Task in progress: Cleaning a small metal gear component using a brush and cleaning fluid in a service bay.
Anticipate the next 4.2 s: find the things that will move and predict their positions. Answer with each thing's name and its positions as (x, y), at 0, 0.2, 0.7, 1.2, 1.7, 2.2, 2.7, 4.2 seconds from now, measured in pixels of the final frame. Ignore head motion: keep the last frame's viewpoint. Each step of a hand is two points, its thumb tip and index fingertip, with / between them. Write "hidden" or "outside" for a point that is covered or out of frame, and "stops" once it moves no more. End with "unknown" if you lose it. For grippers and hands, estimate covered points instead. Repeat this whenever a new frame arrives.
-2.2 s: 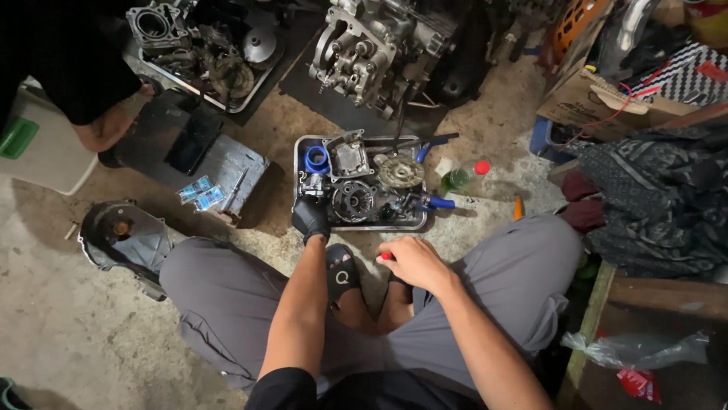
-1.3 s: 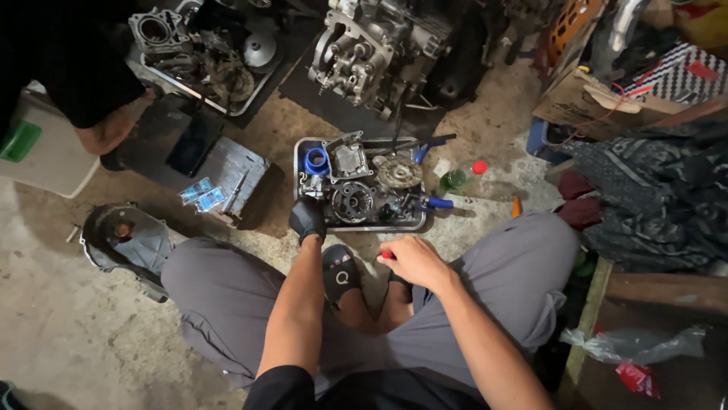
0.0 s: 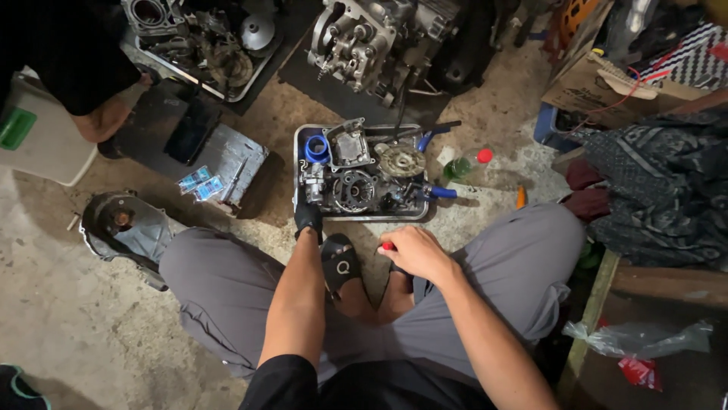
wooden paintbrush with red handle tip: (389, 246) (389, 247) (391, 249) (392, 248) (389, 250) (391, 247) (391, 250) (405, 232)
left hand: (321, 203)/(315, 197) (319, 194)/(318, 200) (330, 197)/(322, 197) (336, 211)/(328, 205) (304, 200)/(306, 192) (318, 201)/(312, 189) (320, 206)/(312, 202) (326, 171)/(324, 173)
right hand: (385, 252)/(386, 252) (385, 254)/(387, 254) (386, 255)/(387, 254) (388, 254)/(387, 253) (384, 255)/(381, 253) (384, 252)/(385, 254) (386, 255)/(385, 255) (394, 241)/(398, 242)

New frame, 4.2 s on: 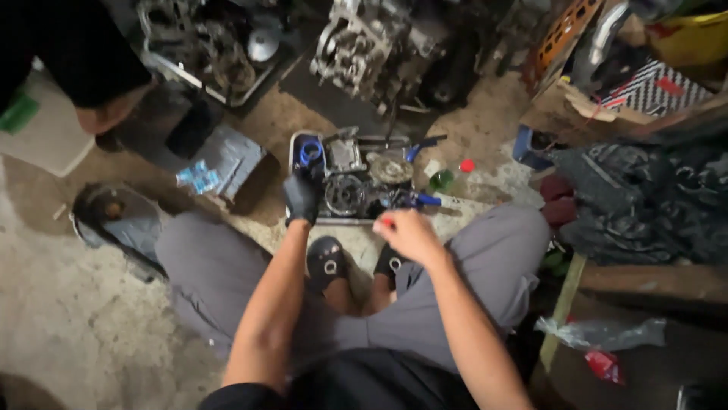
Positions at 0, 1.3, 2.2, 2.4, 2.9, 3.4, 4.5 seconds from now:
wooden paintbrush with red handle tip: (388, 222) (401, 191) (384, 197) (395, 189) (392, 200) (400, 193) (406, 196)
small round metal gear: (307, 177) (368, 182) (356, 184) (360, 185) (362, 179) (363, 187) (360, 191)
left hand: (316, 166)/(314, 170) (361, 179)/(360, 174) (348, 183)/(346, 179) (354, 186)/(350, 178) (364, 210)/(360, 186) (348, 176)/(355, 176) (342, 180)/(358, 179)
right hand: (377, 229)/(382, 232) (383, 187)/(382, 185) (374, 192)/(369, 191) (396, 184)/(388, 182) (383, 191)/(379, 195) (396, 189)/(388, 192) (409, 191)/(399, 189)

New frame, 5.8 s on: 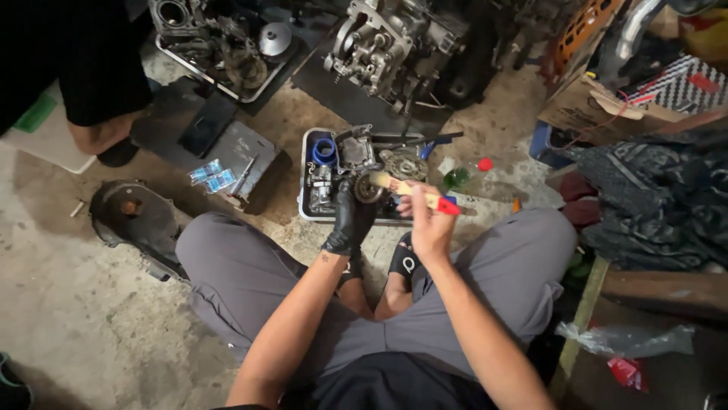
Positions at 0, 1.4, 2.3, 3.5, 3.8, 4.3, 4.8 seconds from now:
wooden paintbrush with red handle tip: (414, 192) (374, 217) (387, 207) (395, 207) (403, 206) (416, 205) (403, 212)
left hand: (380, 195)/(373, 170) (365, 193)/(351, 168) (348, 177)/(357, 179) (383, 201)/(370, 183) (378, 202)/(373, 174) (383, 204)/(379, 180) (355, 190)/(369, 191)
right hand: (417, 190)/(405, 188) (367, 217)/(366, 217) (388, 197)/(378, 205) (384, 199)/(384, 205) (391, 198)/(388, 206) (416, 197)/(405, 202) (396, 201)/(392, 208)

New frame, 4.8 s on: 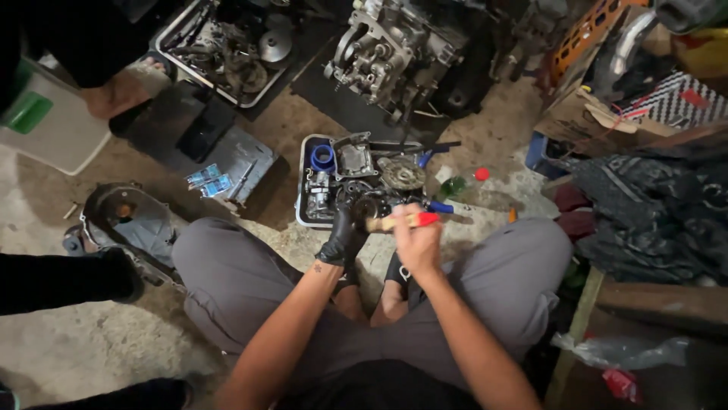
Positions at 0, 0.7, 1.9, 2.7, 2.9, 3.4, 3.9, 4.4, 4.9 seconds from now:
wooden paintbrush with red handle tip: (403, 222) (404, 213) (421, 206) (432, 209) (431, 222) (436, 232) (436, 247) (439, 235) (436, 221)
small round metal gear: (367, 210) (366, 199) (383, 185) (403, 189) (407, 191) (409, 197) (406, 216) (412, 203) (402, 204)
left hand: (356, 199)/(369, 200) (356, 182)/(357, 184) (370, 190)/(370, 183) (388, 186)/(388, 180) (377, 193)/(379, 183) (215, 125)/(205, 119) (202, 132)/(193, 136) (234, 96)/(226, 93) (384, 200)/(405, 197)
right hand: (396, 211)/(392, 217) (406, 204)/(396, 208) (422, 202)/(412, 198) (417, 194)/(419, 194) (419, 195)/(420, 195) (426, 199)/(423, 204) (420, 226)/(420, 223) (429, 205)/(428, 210) (417, 204)/(421, 203)

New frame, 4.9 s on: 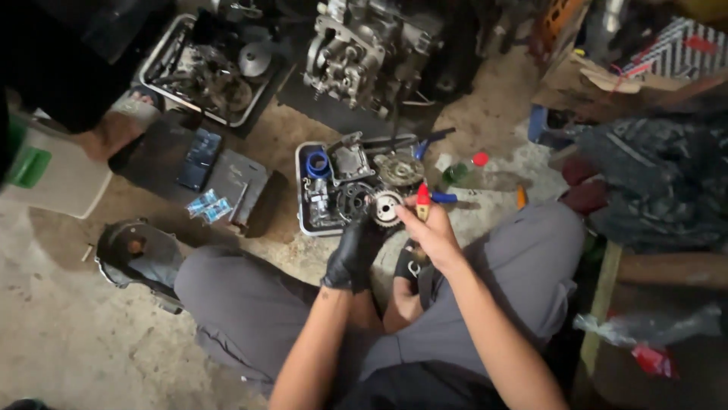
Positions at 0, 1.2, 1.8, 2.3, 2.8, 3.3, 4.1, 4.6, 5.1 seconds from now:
wooden paintbrush with red handle tip: (421, 222) (408, 213) (415, 203) (421, 204) (401, 219) (400, 211) (403, 216) (392, 222) (392, 222)
small round metal gear: (386, 208) (376, 200) (376, 202) (382, 201) (370, 195) stops
left hand: (369, 206)/(390, 200) (359, 193)/(364, 190) (361, 192)/(370, 190) (363, 193)/(374, 191) (352, 193)/(361, 189) (355, 195)/(364, 191) (355, 197)/(370, 194) (352, 197)/(364, 193) (351, 195)/(361, 193)
right hand: (399, 208)/(403, 205) (404, 206)/(395, 209) (417, 199)/(407, 197) (416, 199)/(409, 201) (400, 210)/(393, 213) (396, 209)/(391, 205) (395, 211)/(393, 207) (389, 215)/(384, 216) (388, 216)/(382, 215)

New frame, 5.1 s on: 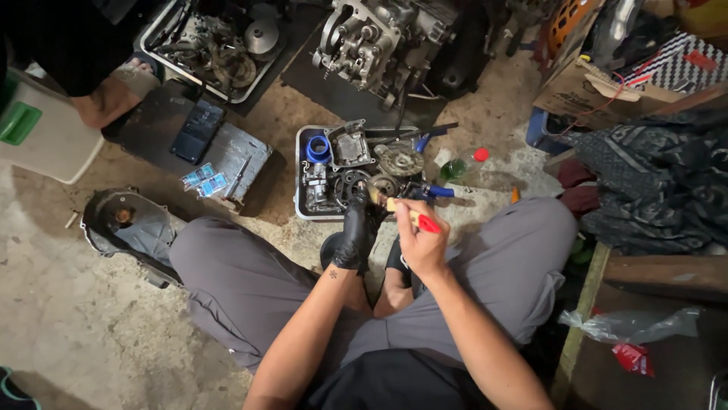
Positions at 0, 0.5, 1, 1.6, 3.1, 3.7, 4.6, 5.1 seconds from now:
wooden paintbrush with red handle tip: (405, 211) (423, 200) (423, 201) (407, 209) (425, 205) (419, 210) (437, 211) (428, 205)
small round metal gear: (382, 190) (388, 192) (382, 192) (378, 190) (378, 195) (378, 192) (365, 205) (361, 201)
left hand: (361, 183)/(371, 182) (368, 182)/(378, 180) (362, 183)/(373, 181) (361, 185)/(367, 184) (361, 181)/(366, 181) (360, 180)/(367, 181) (350, 180)/(360, 182) (373, 194)/(376, 181)
right hand: (401, 204)/(395, 203) (419, 195)/(414, 193) (422, 196)/(414, 198) (402, 203)/(397, 201) (423, 202)/(413, 201) (416, 203)/(411, 208) (448, 192)/(430, 207) (431, 199)/(421, 197)

